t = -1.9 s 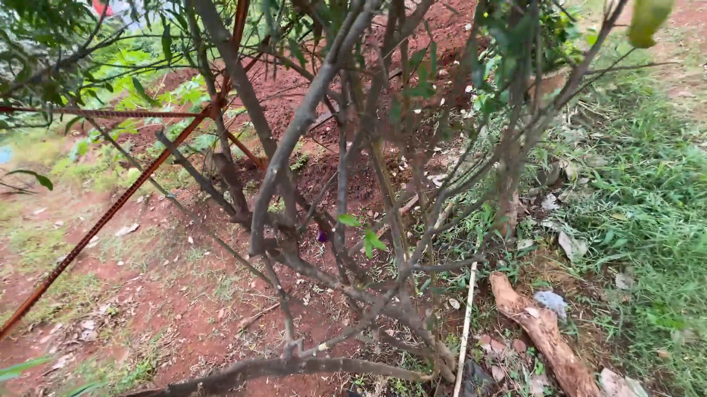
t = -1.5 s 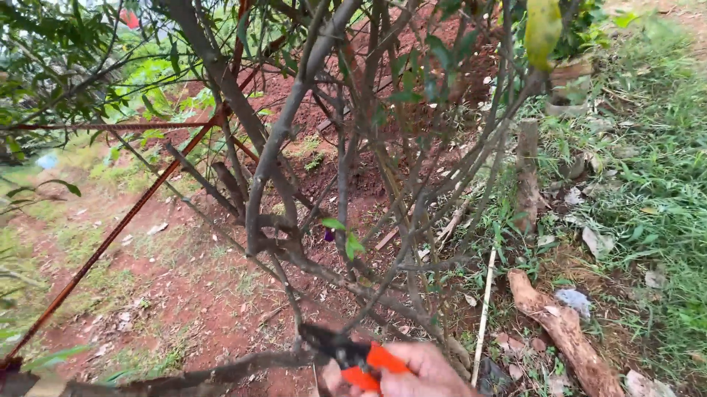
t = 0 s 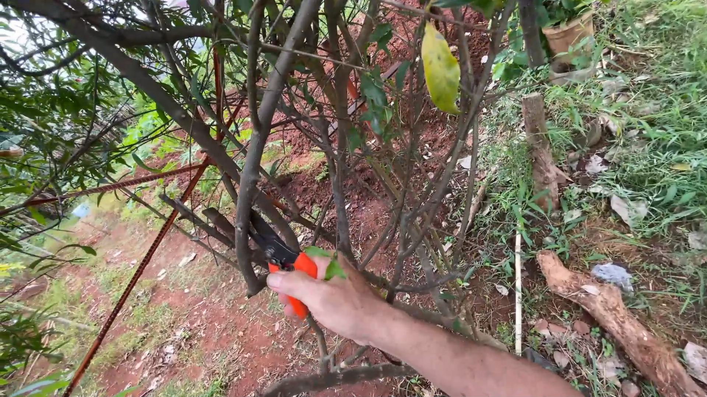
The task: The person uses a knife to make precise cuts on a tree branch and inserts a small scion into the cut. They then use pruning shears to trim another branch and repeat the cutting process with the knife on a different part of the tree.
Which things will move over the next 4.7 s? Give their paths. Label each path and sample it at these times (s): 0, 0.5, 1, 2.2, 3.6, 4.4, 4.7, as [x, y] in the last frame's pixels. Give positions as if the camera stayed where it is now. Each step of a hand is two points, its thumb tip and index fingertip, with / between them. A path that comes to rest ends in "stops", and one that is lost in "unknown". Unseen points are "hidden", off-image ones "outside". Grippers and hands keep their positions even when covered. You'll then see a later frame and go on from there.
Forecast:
orange-handled pruning shears: [285, 260] [293, 262] outside outside [410, 360] [402, 388] [402, 388]
right hand: [270, 280]/[292, 303] [273, 286]/[302, 316] outside outside [406, 371]/[408, 350] unknown

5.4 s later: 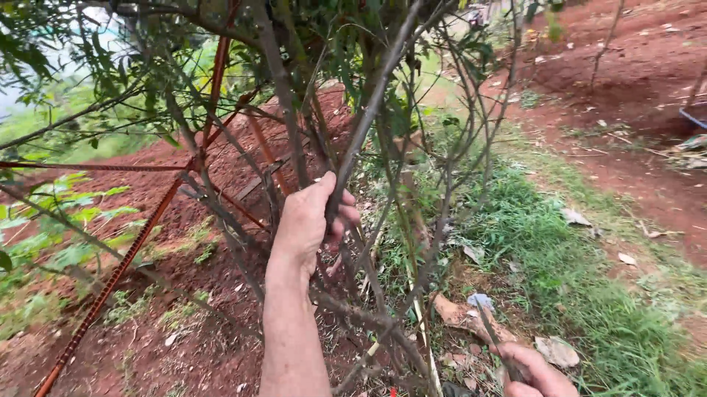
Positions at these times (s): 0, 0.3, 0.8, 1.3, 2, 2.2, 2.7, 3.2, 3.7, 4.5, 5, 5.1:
steel knife with dark handle: hidden [489, 284] [404, 192] [407, 191] [407, 187] [387, 171] [371, 169] [367, 175] [362, 198] [350, 194] stops
left hand: [333, 175]/[357, 197] [335, 180]/[362, 183] [332, 189]/[356, 189] [327, 191]/[353, 189] [334, 199]/[351, 189] [337, 198]/[358, 199] [337, 203]/[353, 195] [328, 193]/[351, 193] [331, 193]/[352, 195] [324, 185]/[352, 213] [329, 185]/[348, 218] [331, 182]/[349, 213]

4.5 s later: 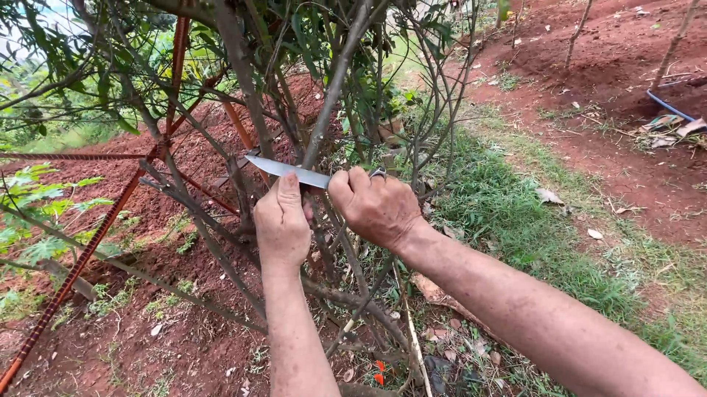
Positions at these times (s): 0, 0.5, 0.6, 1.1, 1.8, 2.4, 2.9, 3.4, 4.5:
steel knife with dark handle: [314, 179] [314, 179] [316, 178] [319, 179] [323, 169] [324, 157] [319, 186] [310, 183] [304, 179]
left hand: [284, 171]/[316, 197] [290, 171]/[312, 203] [292, 168]/[313, 198] [289, 166]/[321, 198] [295, 160]/[316, 196] [294, 152]/[317, 187] [296, 177]/[313, 185] [297, 184]/[308, 185] [316, 176]/[313, 191]
right hand: [340, 181]/[344, 180] [333, 192]/[344, 175] [341, 188]/[345, 173] [351, 188]/[347, 179] [331, 182]/[348, 177] [332, 173]/[350, 171] [329, 197]/[336, 188] [323, 194]/[312, 173] [319, 187]/[305, 158]

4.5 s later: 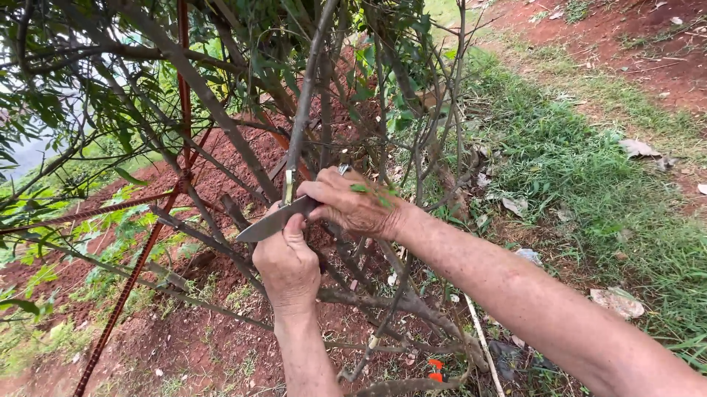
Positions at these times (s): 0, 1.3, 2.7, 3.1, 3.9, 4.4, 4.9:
steel knife with dark handle: [294, 211] [291, 202] [340, 163] [335, 193] [317, 210] [281, 214] [254, 134]
left hand: [299, 211]/[303, 224] [300, 212]/[286, 203] [272, 193]/[269, 187] [268, 200]/[291, 195] [261, 212]/[302, 223] [267, 222]/[304, 225] [272, 229]/[306, 233]
right hand: [310, 218]/[295, 187] [306, 211]/[297, 181] [362, 189]/[359, 187] [357, 203]/[372, 216] [350, 229]/[366, 252] [309, 208]/[345, 230] [250, 214]/[260, 177]

